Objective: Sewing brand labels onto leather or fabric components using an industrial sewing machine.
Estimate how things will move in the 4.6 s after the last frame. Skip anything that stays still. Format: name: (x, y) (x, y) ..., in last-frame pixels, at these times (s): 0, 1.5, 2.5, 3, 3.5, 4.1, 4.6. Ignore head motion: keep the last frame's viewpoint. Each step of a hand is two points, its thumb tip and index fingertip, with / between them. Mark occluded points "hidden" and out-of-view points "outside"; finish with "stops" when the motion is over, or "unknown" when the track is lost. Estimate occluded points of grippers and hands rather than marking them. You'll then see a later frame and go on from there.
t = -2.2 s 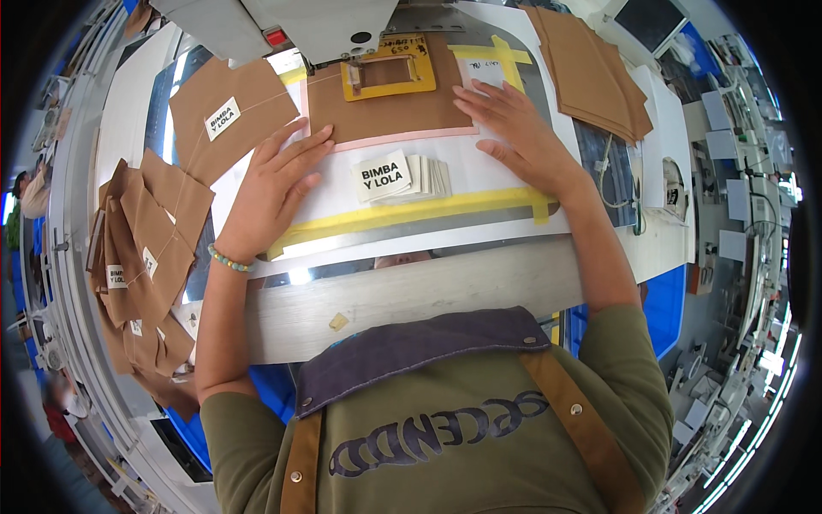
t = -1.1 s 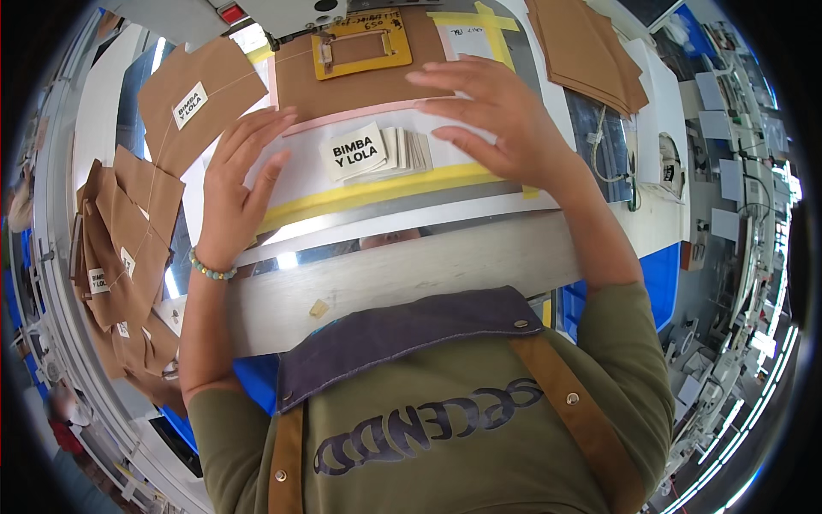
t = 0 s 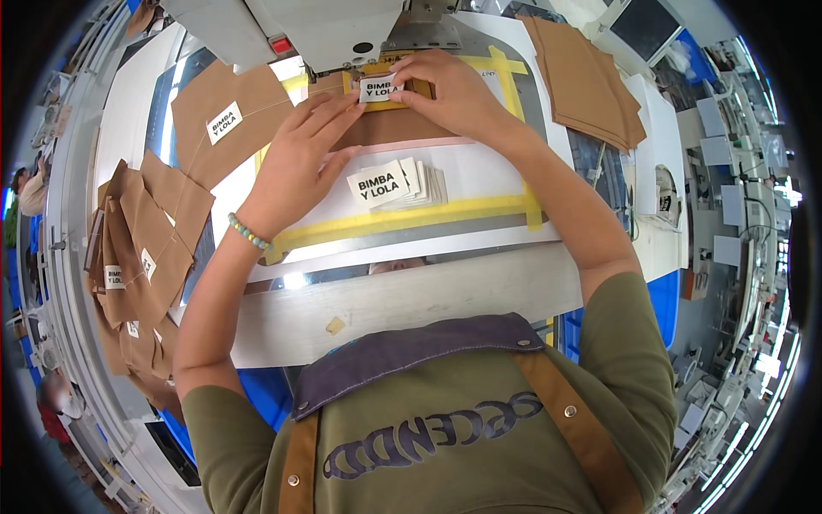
brown fabric panel: (385, 118) (385, 118) (378, 116) (373, 100) (397, 90) (378, 109) (376, 114)
white brand label: (378, 89) (386, 87) (374, 87) (375, 69) (380, 70) (348, 89) (348, 89)
left hand: (350, 151)/(362, 105) (357, 131)/(363, 93) (323, 142)/(331, 108) (311, 135)/(319, 114) (331, 129)/(340, 89) (344, 128)/(355, 96) (347, 127)/(356, 97)
right hand: (394, 98)/(400, 87) (400, 111)/(405, 91) (384, 121)/(376, 99) (379, 102)/(374, 79) (478, 56)/(475, 37) (476, 62)/(470, 46) (477, 63)/(470, 49)

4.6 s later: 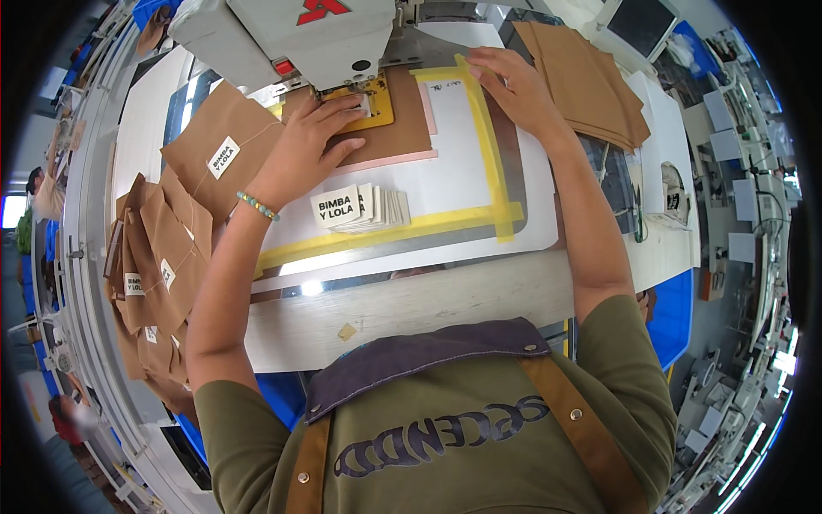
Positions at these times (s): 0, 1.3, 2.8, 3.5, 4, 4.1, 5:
brown fabric panel: (379, 128) (352, 115) (241, 141) (227, 128) (217, 138) stops
brown fabric panel: hidden (582, 85) (586, 82) (580, 82) (462, 87) (457, 85) (385, 124)
brown fabric panel with label: (222, 154) (222, 154) (176, 186) (175, 212) stops
white brand label: (352, 105) (344, 92) (236, 146) (225, 129) (218, 139) stops
left hand: (353, 143)/(360, 113) (297, 148)/(297, 110) (204, 186)/(206, 156) (233, 156)/(233, 130) (374, 155)/(392, 132) (370, 153)/(384, 136) (322, 181)/(326, 138)
right hand: (474, 73)/(468, 59) (428, 132)/(425, 115) (578, 106)/(575, 98) (583, 72)/(579, 61) (421, 149)/(409, 145) (415, 154)/(403, 150) (466, 162)/(451, 117)

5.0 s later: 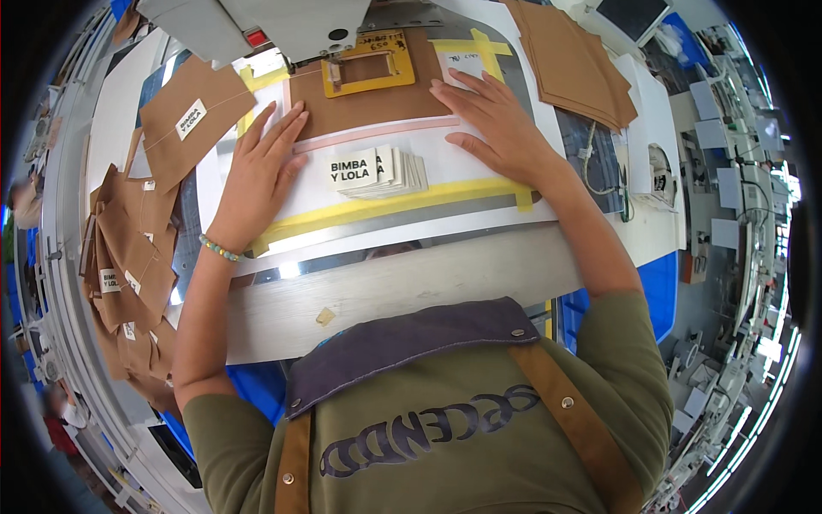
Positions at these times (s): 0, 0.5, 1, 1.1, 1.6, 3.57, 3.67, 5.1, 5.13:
white brand label: (352, 170) (352, 170) (352, 170) (352, 170) (352, 170) (365, 76) (365, 75) (353, 73) (353, 72)
left hand: (299, 158)/(304, 113) (298, 163)/(302, 121) (299, 162)/(307, 124) (300, 167)/(309, 129) (326, 182)/(327, 134) (344, 130)/(353, 88) (345, 127)/(353, 87) (292, 123)/(301, 101) (290, 122)/(299, 99)
right hand: (450, 136)/(436, 90) (455, 138)/(439, 89) (454, 149)/(436, 112) (454, 151)/(435, 114) (670, 361)/(690, 253) (391, 99)/(384, 82) (397, 106)/(391, 84) (361, 101)/(351, 82) (361, 98)/(350, 80)

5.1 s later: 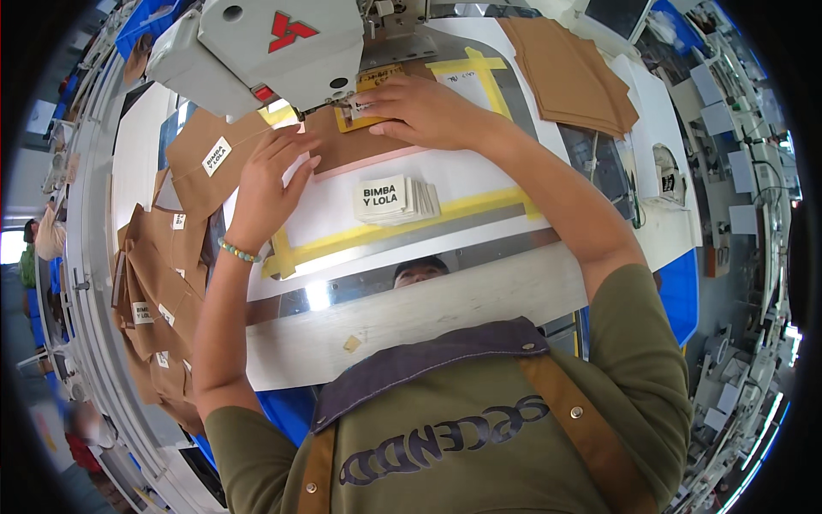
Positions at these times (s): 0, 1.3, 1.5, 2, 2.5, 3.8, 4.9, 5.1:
brown fabric panel: (370, 136) (377, 136) (374, 138) (372, 141) (370, 123) (373, 127) (487, 91) (456, 89)
white brand label: (363, 108) (345, 119) (344, 120) (343, 122) (333, 108) (363, 114) (231, 156) (231, 156)
left hand: (310, 161)/(316, 139) (343, 158)/(348, 126) (342, 158)/(350, 126) (339, 158)/(348, 127) (335, 146)/(341, 115) (300, 166)/(310, 155) (358, 170)/(371, 130) (388, 167)/(396, 132)
right hand: (374, 134)/(362, 116) (470, 83)/(465, 72) (468, 84)/(463, 73) (467, 87)/(461, 78) (463, 91)/(456, 81) (441, 149)/(441, 148) (449, 150)/(436, 143) (418, 161)/(409, 159)

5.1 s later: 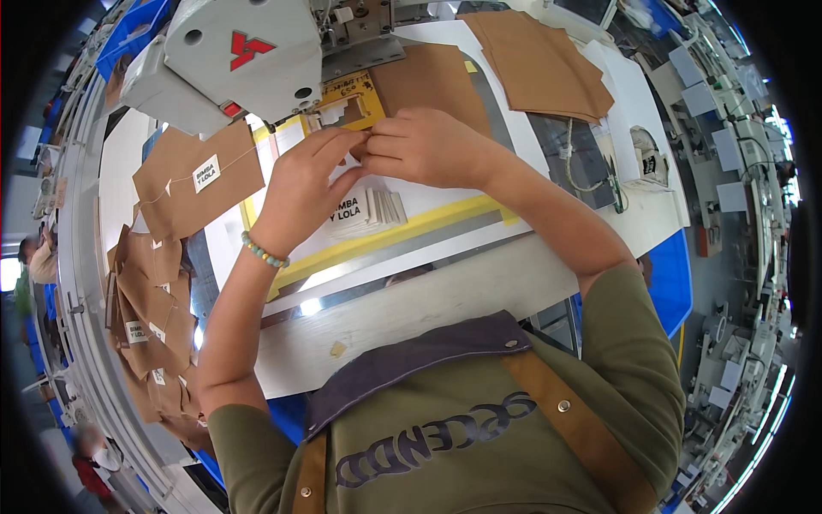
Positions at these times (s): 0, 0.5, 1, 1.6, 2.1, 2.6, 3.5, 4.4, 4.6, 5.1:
brown fabric panel: (417, 87) (359, 138) (354, 133) (354, 137) (346, 143) stops
white brand label: (344, 209) (344, 209) (344, 209) (344, 209) (344, 209) (344, 209) (340, 208) (341, 124) stops
left hand: (356, 171)/(361, 135) (281, 184)/(287, 177) (296, 205)/(295, 170) (306, 220)/(308, 180) (291, 216)/(287, 172) (300, 224)/(300, 183) (289, 216)/(283, 176) (307, 206)/(315, 163) (319, 182)/(331, 141) (331, 177)/(337, 128)
right hand: (387, 162)/(377, 162) (427, 151)/(417, 128) (400, 108)/(389, 77) (414, 132)/(399, 97) (436, 170)/(413, 130) (437, 176)/(414, 142) (376, 220)/(357, 201) (351, 133)/(352, 115) (354, 125)/(349, 111) (379, 155)/(365, 118)

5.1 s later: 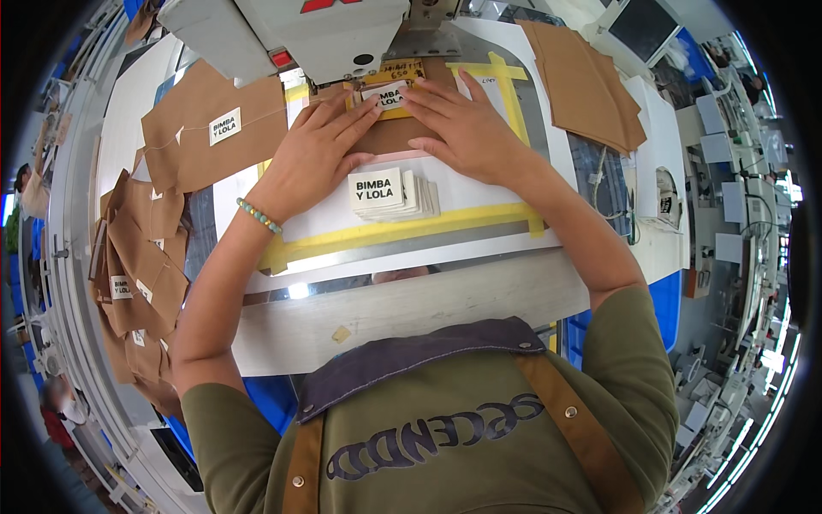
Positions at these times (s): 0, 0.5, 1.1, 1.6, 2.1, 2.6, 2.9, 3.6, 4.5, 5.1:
brown fabric panel: (389, 126) (389, 126) (383, 128) (379, 130) (376, 117) (397, 102) (401, 105) (387, 120) (387, 125) (378, 109)
white brand label: (387, 98) (384, 97) (381, 96) (376, 98) (372, 86) (382, 79) (382, 79) (361, 98) (359, 99) (348, 84)
left hand: (361, 156)/(379, 107) (361, 147)/(370, 102) (339, 147)/(345, 108) (331, 146)/(337, 107) (315, 146)/(323, 110) (326, 140)/(335, 98) (339, 133)/(348, 95) (356, 126)/(369, 103) (353, 129)/(369, 107) (343, 116)/(357, 92)
right hand: (416, 143)/(407, 102) (406, 133)/(404, 95) (415, 115)/(397, 105) (407, 116)/(379, 109) (389, 111)/(374, 95) (465, 81)/(458, 61) (487, 67)/(483, 55) (503, 73)/(496, 63) (500, 76)/(493, 65) (494, 77)/(486, 66)

